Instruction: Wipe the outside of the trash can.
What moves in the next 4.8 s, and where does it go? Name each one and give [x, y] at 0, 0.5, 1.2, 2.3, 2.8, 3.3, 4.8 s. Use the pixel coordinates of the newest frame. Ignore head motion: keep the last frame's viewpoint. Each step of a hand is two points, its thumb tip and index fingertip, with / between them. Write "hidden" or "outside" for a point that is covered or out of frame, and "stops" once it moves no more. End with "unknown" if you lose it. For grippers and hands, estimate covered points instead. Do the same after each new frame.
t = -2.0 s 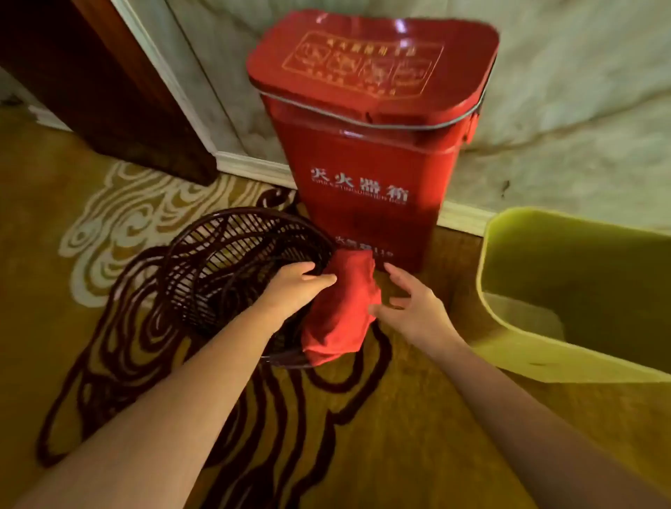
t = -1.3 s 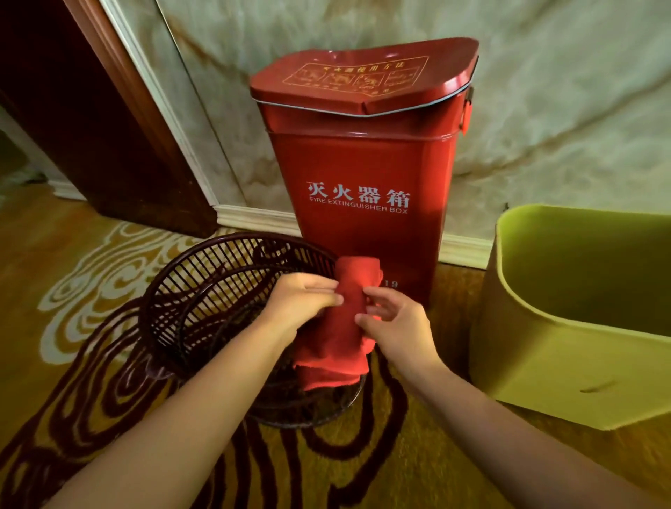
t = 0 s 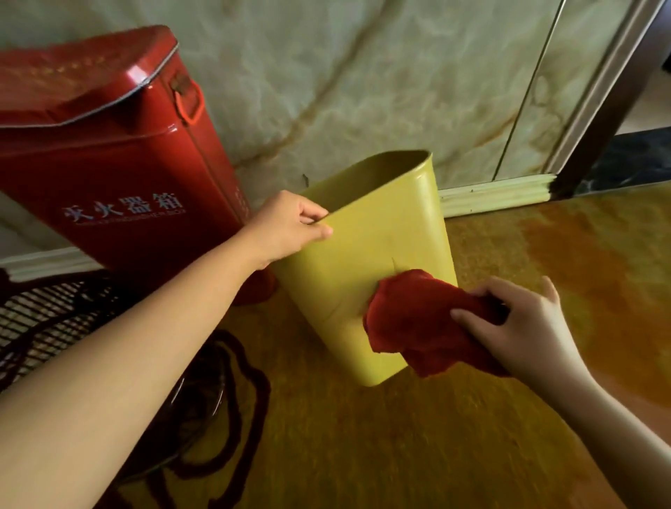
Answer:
red rag: [430, 323] [419, 220] [385, 233] [423, 238] [447, 291] [457, 211] [477, 234]
yellow-green plastic trash can: [369, 262] [371, 268] [362, 257] [374, 256] [386, 240] [390, 248] [381, 212]
left hand: [332, 234]/[335, 219] [321, 199]/[343, 192] [287, 198]/[322, 178] [324, 214]/[348, 184] [348, 197]/[367, 164] [434, 172]/[431, 159] [398, 162]/[393, 155]
right hand: [449, 310]/[462, 304] [435, 224]/[450, 218] [360, 238]/[381, 201] [412, 227]/[429, 202] [444, 282]/[465, 265] [400, 246]/[451, 181] [479, 218]/[484, 206]

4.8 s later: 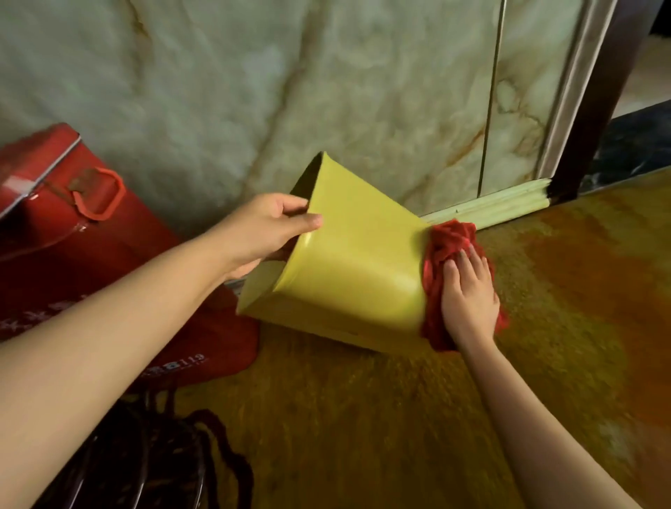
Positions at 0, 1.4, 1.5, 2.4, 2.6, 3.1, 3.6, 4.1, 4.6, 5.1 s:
red rag: [453, 278] [393, 315] [355, 283] [347, 264] [369, 273] [403, 277] [424, 283] [383, 256] [385, 238] [416, 248]
yellow-green plastic trash can: [346, 262] [326, 268] [333, 267] [327, 272] [328, 278] [336, 275] [337, 258] [357, 248] [344, 235] [341, 234]
left hand: [325, 226]/[327, 213] [266, 290]/[295, 227] [272, 288]/[300, 224] [271, 288]/[303, 223] [257, 301]/[295, 254] [365, 258]/[344, 263] [319, 256]/[328, 225] [341, 239]/[365, 216] [343, 224]/[356, 205] [308, 284]/[316, 283]
right hand: [450, 260]/[457, 242] [384, 306]/[385, 293] [339, 286]/[335, 268] [334, 264]/[333, 236] [361, 263]/[368, 235] [397, 282]/[406, 249] [427, 286]/[422, 256] [356, 267]/[371, 232] [364, 242]/[371, 207] [413, 240]/[415, 216]

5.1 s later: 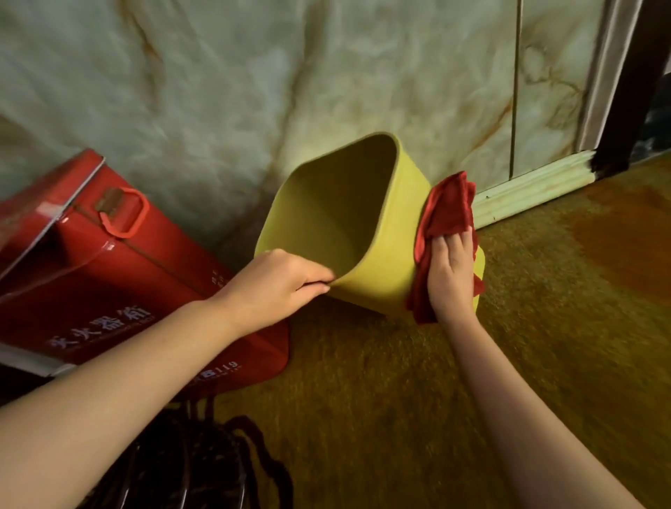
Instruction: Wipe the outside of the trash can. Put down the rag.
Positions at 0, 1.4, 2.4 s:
red rag: [443, 239] [413, 380] outside
yellow-green plastic trash can: [362, 231] [337, 300] [337, 300]
left hand: [330, 285]/[338, 284] [395, 415]/[379, 386] outside
right hand: [440, 230]/[440, 205] [411, 389]/[420, 358] [82, 494]/[55, 485]

